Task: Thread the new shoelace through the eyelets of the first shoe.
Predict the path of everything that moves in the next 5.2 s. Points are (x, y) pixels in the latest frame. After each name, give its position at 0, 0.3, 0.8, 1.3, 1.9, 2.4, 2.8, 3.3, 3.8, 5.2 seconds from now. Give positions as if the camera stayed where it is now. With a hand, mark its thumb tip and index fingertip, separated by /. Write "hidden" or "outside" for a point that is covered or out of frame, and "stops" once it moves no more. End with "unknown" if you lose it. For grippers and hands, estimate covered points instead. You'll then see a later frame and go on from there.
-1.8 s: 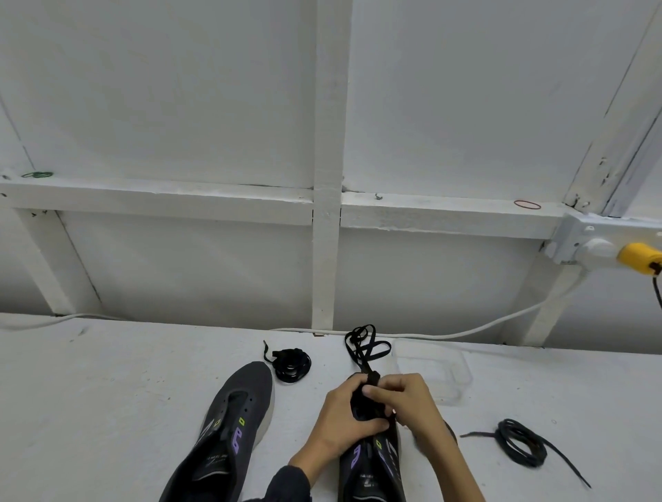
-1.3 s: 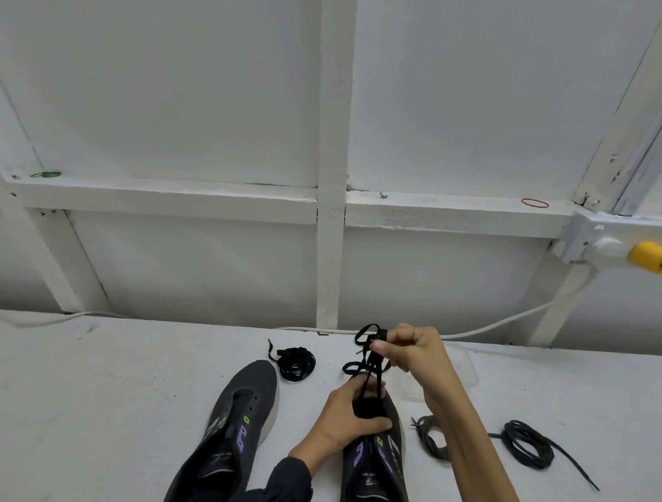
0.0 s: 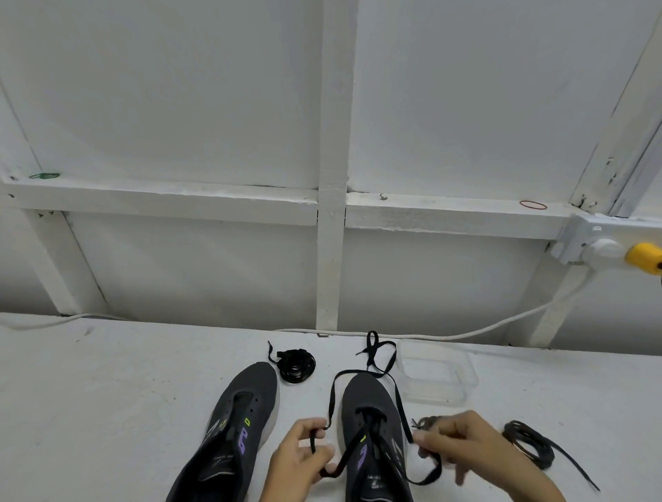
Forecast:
black flat shoelace: (374, 388) (377, 382) (366, 368) (361, 377) (354, 364) (357, 367) (356, 390) (365, 422) (365, 424) (373, 432)
left hand: (340, 455)/(332, 431) (339, 427)/(339, 407) (346, 367)/(357, 356) (317, 388)/(317, 372) (313, 380)/(317, 371) (347, 365)/(349, 357) (346, 376)/(341, 364) (339, 388)/(358, 371) (365, 429)/(359, 430) (380, 426)/(381, 419)
right hand: (407, 435)/(431, 463) (398, 394)/(409, 403) (378, 353)/(368, 348) (383, 354)/(372, 347) (379, 341)/(382, 344) (378, 352)/(372, 356) (374, 344)/(374, 346) (395, 355)/(391, 354) (387, 446)/(390, 453) (386, 427)/(388, 434)

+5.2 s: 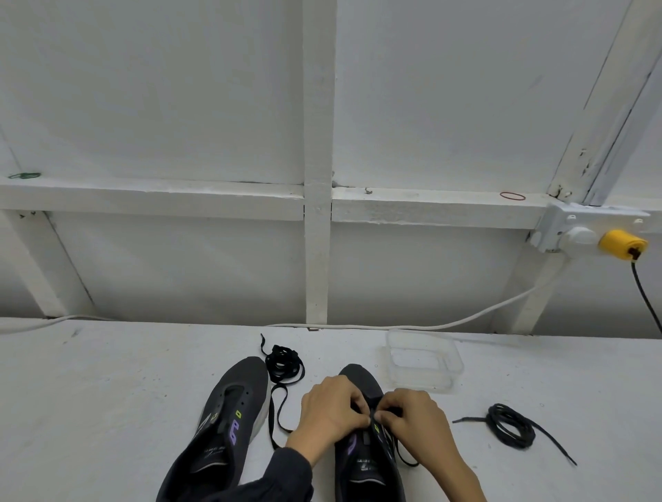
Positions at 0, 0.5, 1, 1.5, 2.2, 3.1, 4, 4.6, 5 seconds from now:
black flat shoelace: (362, 418) (362, 417) (359, 406) (348, 404) (346, 405) (356, 400) (362, 404) (367, 404) (366, 397)
left hand: (369, 412)/(370, 406) (373, 412)/(369, 409) (353, 400)/(354, 406) (331, 401)/(341, 391) (343, 407)/(352, 402) (342, 413)/(351, 398) (363, 399)/(366, 395) (377, 413)/(378, 388) (383, 410)/(381, 401)
right hand: (375, 413)/(376, 420) (366, 422)/(373, 409) (377, 417)/(360, 406) (365, 412)/(359, 410) (351, 415)/(348, 412) (377, 392)/(374, 394) (361, 395)/(362, 392) (363, 394)/(360, 389) (364, 367)/(363, 367)

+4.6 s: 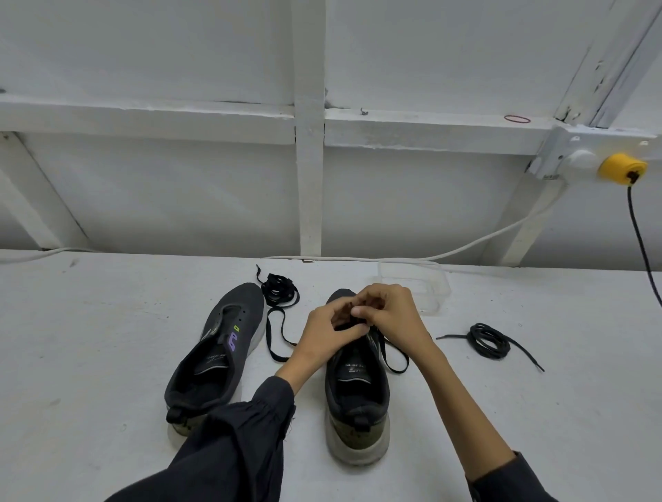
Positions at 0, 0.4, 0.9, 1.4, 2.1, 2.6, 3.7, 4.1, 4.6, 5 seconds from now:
black flat shoelace: (357, 319) (355, 310) (353, 275) (359, 308) (361, 260) (356, 305) (359, 294) (358, 295) (355, 274) (354, 257)
left hand: (366, 327)/(367, 305) (371, 325)/(370, 317) (365, 309)/(368, 315) (374, 313)/(374, 310) (370, 326)/(369, 315) (366, 309)/(371, 314) (366, 306)/(370, 311) (370, 319)/(369, 309) (371, 324)/(366, 312) (372, 327)/(365, 315)
right hand: (353, 311)/(350, 306) (354, 285)/(353, 283) (358, 202)/(356, 188) (348, 291)/(355, 299) (366, 191)/(368, 203) (346, 296)/(357, 312) (353, 287)/(368, 309) (347, 286)/(360, 295) (352, 236)/(357, 246) (352, 206)/(352, 213)

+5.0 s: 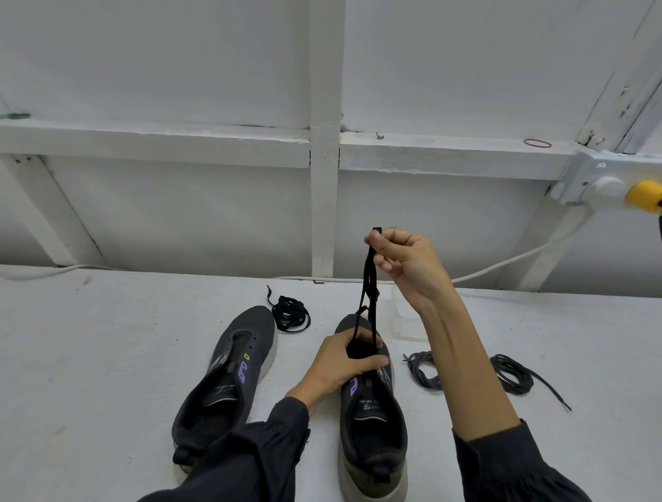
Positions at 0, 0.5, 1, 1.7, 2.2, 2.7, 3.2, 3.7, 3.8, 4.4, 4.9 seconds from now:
black flat shoelace: (369, 288) (378, 279) (380, 321) (392, 359) (369, 339) (361, 355) (367, 360) stops
left hand: (387, 359)/(379, 345) (388, 361)/(378, 348) (323, 316)/(322, 302) (338, 332)/(347, 325) (324, 341)/(334, 342) (336, 323)/(349, 336) (321, 339)/(336, 323) (328, 328)/(338, 339) (328, 331)/(339, 341) (327, 342)/(339, 351) (326, 353)/(337, 351)
right hand: (369, 237)/(369, 243) (378, 226)/(381, 227) (418, 304)/(408, 291) (407, 354)/(404, 354) (390, 336)/(380, 331) (330, 371)/(320, 369) (394, 318)/(376, 312) (391, 336)/(371, 327) (392, 337)/(375, 331) (385, 331)/(372, 325) (400, 305)/(405, 313)

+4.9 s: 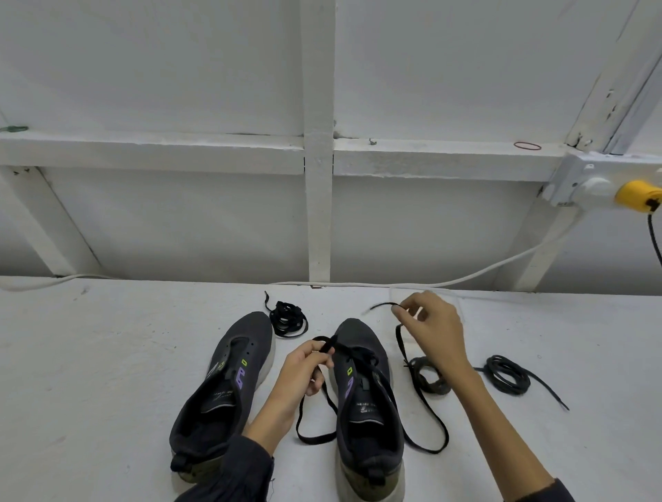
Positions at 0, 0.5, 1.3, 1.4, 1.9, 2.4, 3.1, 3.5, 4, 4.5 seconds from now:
left hand: (324, 357)/(334, 355) (335, 354)/(344, 343) (336, 348)/(336, 351) (333, 351)/(335, 355) (342, 365)/(349, 365) (338, 369)/(344, 368) (339, 372)/(343, 374) (343, 368)/(346, 371) (341, 362)/(341, 368) (344, 354)/(338, 367)
right hand: (396, 308)/(401, 315) (380, 380)/(389, 388) (391, 320)/(390, 338) (396, 335)/(390, 349) (386, 375)/(384, 380) (388, 377)/(387, 384) (373, 371)/(381, 378) (357, 373)/(353, 374) stops

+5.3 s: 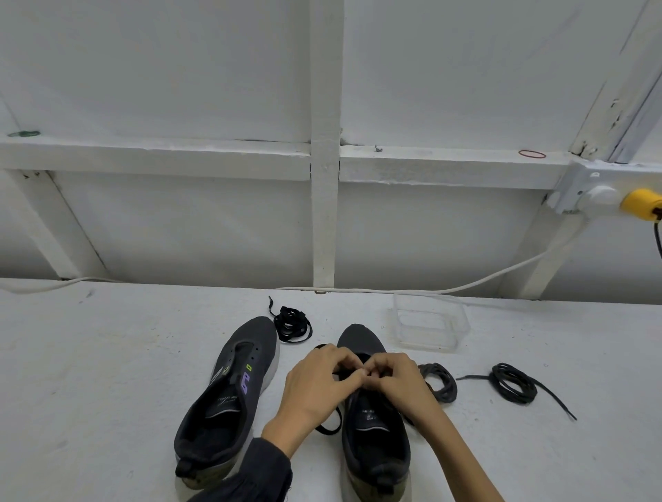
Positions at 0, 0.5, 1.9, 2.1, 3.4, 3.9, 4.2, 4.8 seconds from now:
black flat shoelace: (363, 366) (369, 369) (377, 373) (378, 374) (376, 368) (381, 367) (376, 357) (369, 307)
left hand: (367, 372)/(364, 370) (359, 373)/(362, 368) (376, 382)/(368, 370) (374, 380)/(369, 368) (373, 372)/(364, 340) (385, 374)/(375, 343) (391, 373)/(387, 364) (385, 368)/(383, 365)
right hand: (358, 380)/(360, 382) (378, 364)/(375, 365) (375, 382)/(376, 365) (370, 382)/(374, 366) (371, 360)/(369, 356) (371, 355)/(370, 353) (369, 333)/(370, 332) (377, 230)/(376, 218)

